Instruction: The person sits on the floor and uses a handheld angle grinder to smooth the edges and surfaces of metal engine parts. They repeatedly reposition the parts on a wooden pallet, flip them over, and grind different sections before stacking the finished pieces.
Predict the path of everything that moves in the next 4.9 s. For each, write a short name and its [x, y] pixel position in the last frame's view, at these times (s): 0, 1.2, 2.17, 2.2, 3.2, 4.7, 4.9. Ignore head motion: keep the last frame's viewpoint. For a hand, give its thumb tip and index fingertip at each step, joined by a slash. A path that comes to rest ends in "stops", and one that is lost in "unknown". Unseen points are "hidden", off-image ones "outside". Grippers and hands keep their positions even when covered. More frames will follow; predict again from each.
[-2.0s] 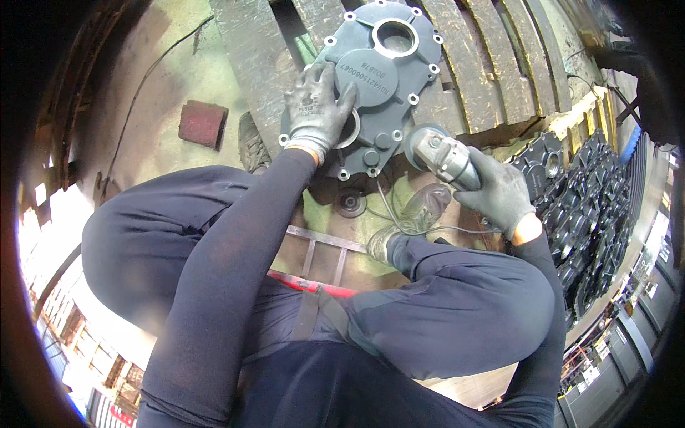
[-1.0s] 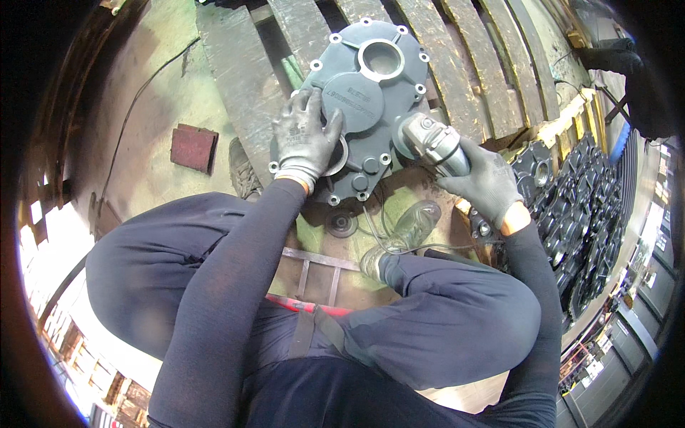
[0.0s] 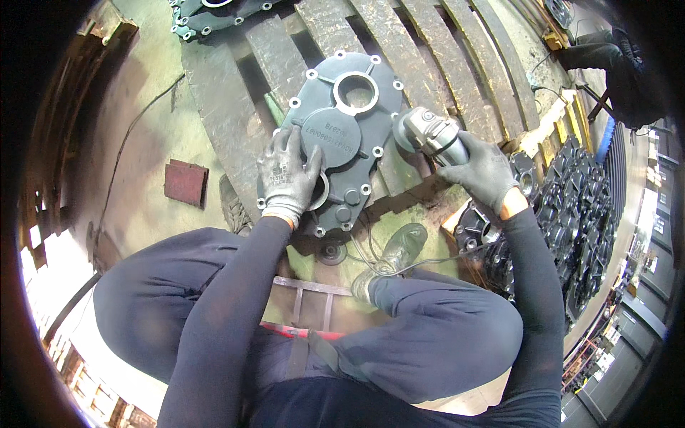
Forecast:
corded angle grinder: [449, 150] [462, 156] [459, 144] [459, 140] [451, 112] [538, 167] [585, 192]
left hand: [317, 151]/[296, 129] [315, 151]/[294, 128] [314, 154]/[294, 132] [314, 154]/[294, 132] [316, 155]/[295, 132] [344, 170]/[324, 137] [348, 191]/[343, 162]
right hand: [442, 173]/[452, 137] [450, 175]/[464, 147] [450, 166]/[463, 137] [450, 163]/[463, 133] [444, 130]/[452, 104] [520, 183]/[527, 160] [567, 201]/[575, 175]

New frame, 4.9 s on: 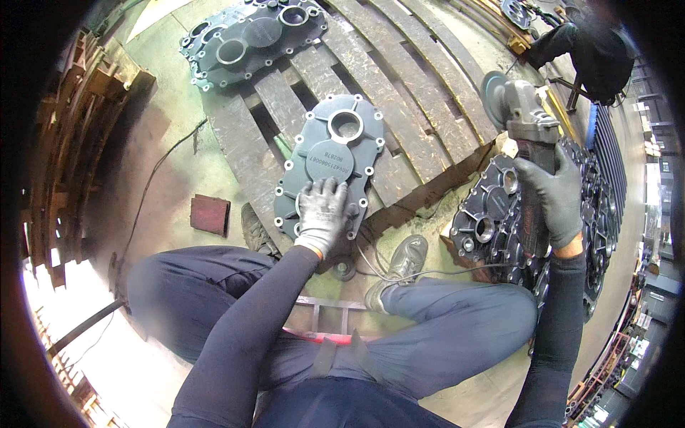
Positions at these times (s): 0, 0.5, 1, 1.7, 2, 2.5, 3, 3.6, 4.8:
gray metal gear housing cover: [327, 168] [311, 164] [290, 161] [308, 187] [307, 190] [306, 193] [308, 194] [308, 194] hidden
corded angle grinder: [534, 153] [523, 205] [517, 202] [500, 187] [464, 204] [429, 239] [425, 247] [420, 242] [435, 214]
left hand: [350, 209]/[343, 185] [311, 196]/[306, 182] [343, 129]/[314, 108] [358, 205]/[358, 170] [335, 180]/[320, 155] stops
right hand: [517, 163]/[524, 144] [507, 211]/[516, 188] [501, 207]/[508, 188] [484, 194]/[495, 165] [461, 223]/[461, 185] [426, 257]/[430, 223] [422, 263]/[425, 231] [418, 258]/[420, 225] [429, 231]/[435, 200]

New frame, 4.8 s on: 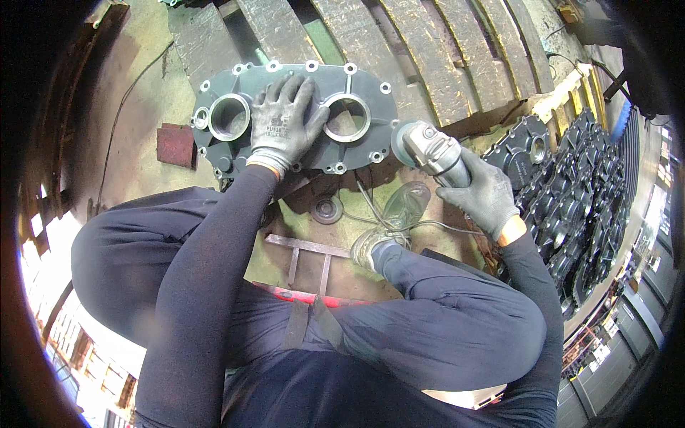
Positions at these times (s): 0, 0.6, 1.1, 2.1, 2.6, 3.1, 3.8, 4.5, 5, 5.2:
gray metal gear housing cover: hidden [289, 121] [290, 122] [292, 123] [292, 123] [291, 124] [292, 125] [295, 116] [299, 100] [311, 61]
corded angle grinder: [451, 169] [454, 155] [456, 159] [460, 98] [455, 101] [459, 95] [423, 59] [551, 116] [560, 167] [558, 163]
right hand: [439, 190]/[454, 151] [452, 179]/[456, 139] [451, 179]/[457, 140] [461, 121]/[456, 81] [458, 122]/[448, 81] [461, 114]/[451, 72] [434, 76]/[413, 39] [531, 134]/[536, 99] [536, 182]/[549, 141] [537, 178]/[548, 137]

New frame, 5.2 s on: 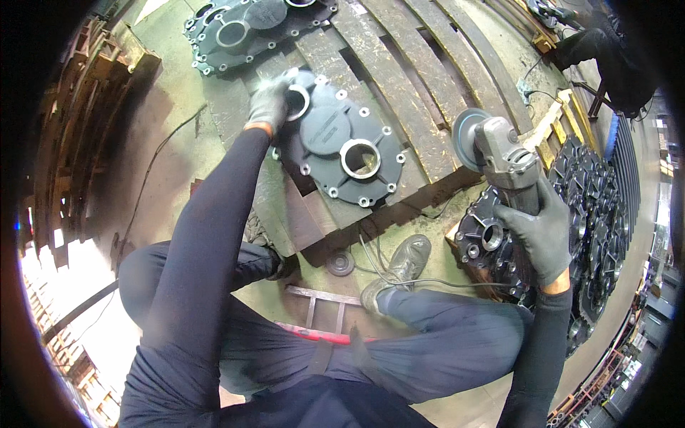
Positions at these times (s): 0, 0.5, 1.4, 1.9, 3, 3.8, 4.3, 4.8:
gray metal gear housing cover: [326, 135] [340, 117] [236, 171] stops
corded angle grinder: [520, 194] [510, 168] [373, 205] [330, 228] [323, 224] [319, 221] [342, 194] [340, 189]
left hand: [282, 98]/[286, 87] [389, 166]/[378, 161] [227, 112]/[220, 105] [152, 121]/[163, 103] [166, 133]/[174, 115] [174, 133]/[181, 114] [182, 127]/[188, 107] [192, 113]/[196, 93]
right hand: [502, 210]/[511, 175] [493, 181]/[501, 156] [374, 231]/[377, 191] [328, 249]/[335, 214] [322, 243]/[325, 210] [320, 241]/[325, 207] [339, 216]/[345, 180] [333, 207]/[336, 174]

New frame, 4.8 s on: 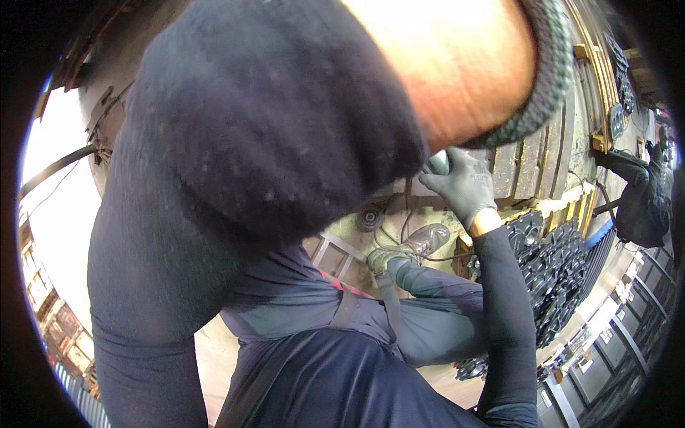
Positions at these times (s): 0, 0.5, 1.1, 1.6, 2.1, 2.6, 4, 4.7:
corded angle grinder: [439, 164] [446, 171] [466, 148] [464, 146] [476, 137] [479, 123] [495, 115] [489, 98]
left hand: [498, 43]/[493, 21] [466, 45]/[462, 20] [433, 50]/[428, 24] [438, 51]/[430, 22] [486, 49]/[474, 20] [485, 52]/[473, 22] [479, 46]/[471, 7] [495, 53]/[486, 16]
right hand: [426, 177]/[440, 147] [436, 183]/[452, 161] [450, 162]/[464, 140] [448, 159]/[464, 138] [464, 154]/[479, 131] [467, 137]/[481, 120] [486, 130]/[498, 111] [482, 111]/[492, 94]

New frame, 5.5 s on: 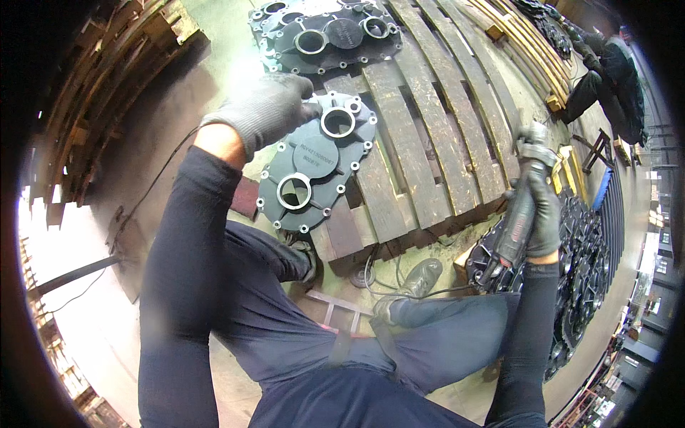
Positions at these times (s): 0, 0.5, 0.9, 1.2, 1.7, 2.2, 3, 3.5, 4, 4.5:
gray metal gear housing cover: [316, 158] [313, 159] [315, 157] [311, 156] [311, 157] [307, 146] [372, 182] [357, 148] [360, 185] [352, 213]
corded angle grinder: [524, 197] [561, 228] [560, 229] [555, 228] [548, 230] [550, 225] [541, 214] [534, 219] stops
left hand: [320, 110]/[304, 96] [328, 177]/[321, 168] [345, 168]/[335, 133] [335, 170]/[333, 142] [337, 163]/[335, 142] [321, 156]/[322, 131] [355, 189]/[390, 168] [350, 137]/[352, 119] [343, 185]/[369, 164] [358, 243]/[381, 231]
right hand: [533, 176]/[525, 172] [592, 213]/[570, 197] [590, 216]/[568, 202] [586, 210]/[562, 197] [582, 206]/[555, 193] [585, 203]/[561, 189] [574, 184]/[547, 175] [567, 185]/[541, 177] stops

